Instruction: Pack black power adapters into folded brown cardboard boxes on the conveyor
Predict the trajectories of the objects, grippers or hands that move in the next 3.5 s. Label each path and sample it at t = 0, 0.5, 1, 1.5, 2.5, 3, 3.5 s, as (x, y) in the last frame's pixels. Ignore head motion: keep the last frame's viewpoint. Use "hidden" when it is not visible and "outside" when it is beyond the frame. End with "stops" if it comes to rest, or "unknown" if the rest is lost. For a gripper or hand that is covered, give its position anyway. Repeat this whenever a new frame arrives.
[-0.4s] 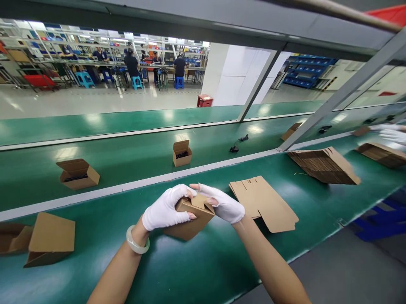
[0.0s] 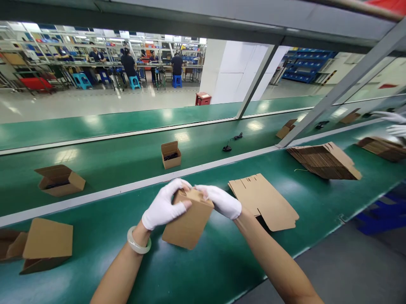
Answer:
foldable brown cardboard box: (189, 218) (210, 207) (224, 200) (227, 197) (231, 199) (222, 204) (224, 204)
black power adapter with cable: (227, 149) (227, 149) (227, 149) (203, 137) (203, 205) (230, 191) hidden

